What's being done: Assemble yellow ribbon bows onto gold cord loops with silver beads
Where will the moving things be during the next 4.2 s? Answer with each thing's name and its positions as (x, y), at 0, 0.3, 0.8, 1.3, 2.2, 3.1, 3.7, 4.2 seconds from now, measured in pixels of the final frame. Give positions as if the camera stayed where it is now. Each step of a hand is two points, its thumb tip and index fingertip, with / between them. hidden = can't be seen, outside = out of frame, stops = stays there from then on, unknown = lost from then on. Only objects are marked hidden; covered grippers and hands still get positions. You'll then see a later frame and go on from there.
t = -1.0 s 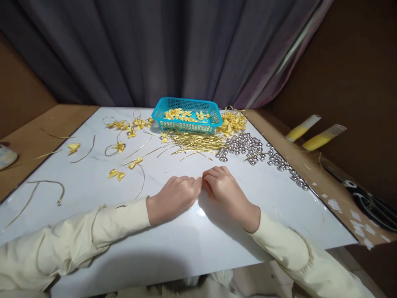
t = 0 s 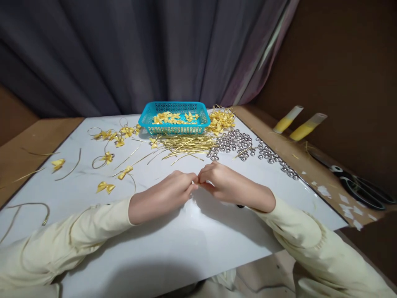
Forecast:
small clear adhesive piece: (195, 183) (197, 182) (200, 180) (202, 178) (200, 171) stops
left hand: (195, 185)/(194, 195) (198, 187)/(200, 194) (196, 181)/(199, 189) (198, 178)/(197, 186) (197, 171)/(195, 179) (194, 172)/(198, 177) (195, 173)/(198, 179) (195, 172)/(199, 180)
right hand: (205, 184)/(204, 192) (207, 183)/(206, 192) (208, 179)/(203, 186) (214, 170)/(207, 170) (206, 169)/(202, 168) (202, 172)/(200, 174) (200, 173)/(198, 177) (201, 173)/(199, 177)

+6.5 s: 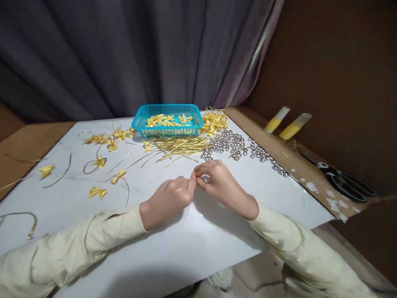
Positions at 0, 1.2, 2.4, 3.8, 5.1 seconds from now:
small clear adhesive piece: hidden (195, 185) (194, 177) hidden hidden
left hand: (181, 186)/(193, 177) (193, 183)/(195, 187) (195, 176)/(196, 181) (195, 175)/(196, 178) (192, 177)/(195, 176)
right hand: (198, 178)/(194, 183) (199, 184)/(193, 186) (199, 176)/(194, 179) (198, 177)/(199, 182) (202, 175)/(201, 178)

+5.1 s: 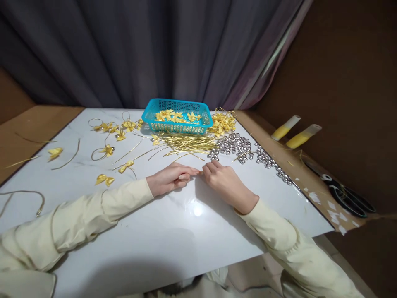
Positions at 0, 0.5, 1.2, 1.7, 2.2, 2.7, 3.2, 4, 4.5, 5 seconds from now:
right hand: (208, 173)/(206, 177) (205, 174)/(203, 177) (208, 173)/(203, 174) (209, 173)/(205, 174) (208, 171)/(207, 176) (209, 173)/(202, 176) (205, 174)/(204, 178) (212, 169)/(206, 169) (198, 175)/(200, 180) (202, 178)/(205, 183)

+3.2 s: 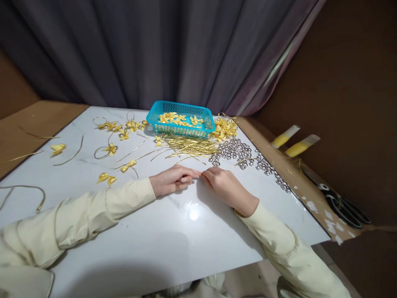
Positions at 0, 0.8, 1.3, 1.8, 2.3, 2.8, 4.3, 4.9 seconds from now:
small clear adhesive piece: (204, 174) (205, 173) (202, 178) (201, 181) (199, 181) (199, 180) (199, 189) (202, 189)
left hand: (201, 175)/(203, 176) (199, 176)/(206, 175) (199, 173)/(206, 177) (204, 177)/(200, 184) (202, 174)/(199, 182) (203, 175)/(199, 181) (199, 171)/(198, 176) (198, 171)/(197, 176)
right hand: (206, 178)/(205, 182) (214, 172)/(208, 172) (200, 179)/(202, 183) (203, 181)/(206, 187) (213, 186)/(201, 174) (202, 182)/(202, 188) (207, 187)/(201, 188) (208, 190)/(205, 189)

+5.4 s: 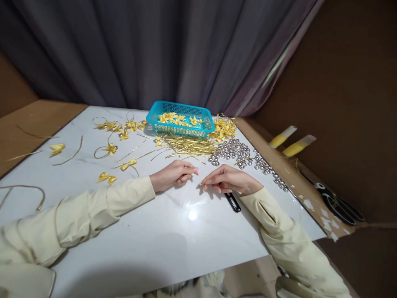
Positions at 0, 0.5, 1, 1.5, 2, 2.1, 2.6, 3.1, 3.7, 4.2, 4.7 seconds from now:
yellow ribbon bow: (107, 178) (107, 178) (107, 178) (107, 178) (107, 178) (107, 178) (107, 178) (107, 178) (107, 178) (109, 180) (117, 196)
small clear adhesive piece: (199, 186) (202, 187) (205, 190) (210, 180) (224, 156) (224, 153) hidden hidden hidden hidden hidden
left hand: (199, 170)/(197, 175) (198, 170)/(195, 174) (200, 172)/(194, 173) (198, 173)/(194, 173) (192, 165)/(188, 166) (192, 165)/(188, 166) (194, 167)/(194, 165) (195, 164)/(194, 164) (101, 169)/(112, 163) (109, 180)/(114, 179) (119, 196)/(123, 190)
right hand: (207, 183)/(201, 185) (211, 182)/(206, 187) (214, 186)/(208, 189) (217, 180)/(217, 188) (229, 157)/(224, 160) (229, 155)/(224, 156) (188, 180)/(184, 180) (186, 176)/(183, 179) (230, 135)/(231, 138) (216, 155)/(217, 149) (127, 197)/(129, 198)

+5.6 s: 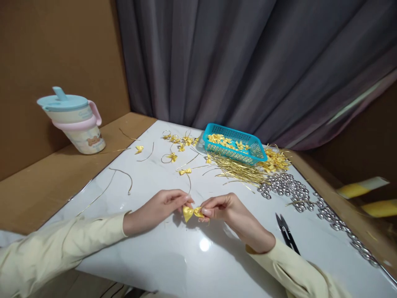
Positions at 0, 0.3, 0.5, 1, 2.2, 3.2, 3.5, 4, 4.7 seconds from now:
yellow ribbon bow: (194, 213) (195, 212) (193, 209) (192, 209) (192, 210) (193, 210) (193, 207) (193, 205) (194, 213)
small clear adhesive piece: hidden hidden (203, 206) (195, 217) (195, 219) (195, 219) (193, 219) (193, 214) hidden
left hand: (191, 200)/(192, 210) (196, 211)/(197, 219) (194, 208)/(195, 219) (192, 207)/(193, 217) (194, 207)/(192, 219) (192, 208)/(191, 220) (193, 206)/(192, 215) (193, 205)/(191, 216) (194, 215)/(195, 223)
right hand: (202, 210)/(200, 216) (203, 212)/(203, 218) (205, 206)/(204, 212) (201, 219)/(201, 236) (199, 220)/(204, 242) (199, 221)/(204, 242) (196, 220)/(200, 240) (195, 215)/(200, 237) (196, 216)/(196, 234)

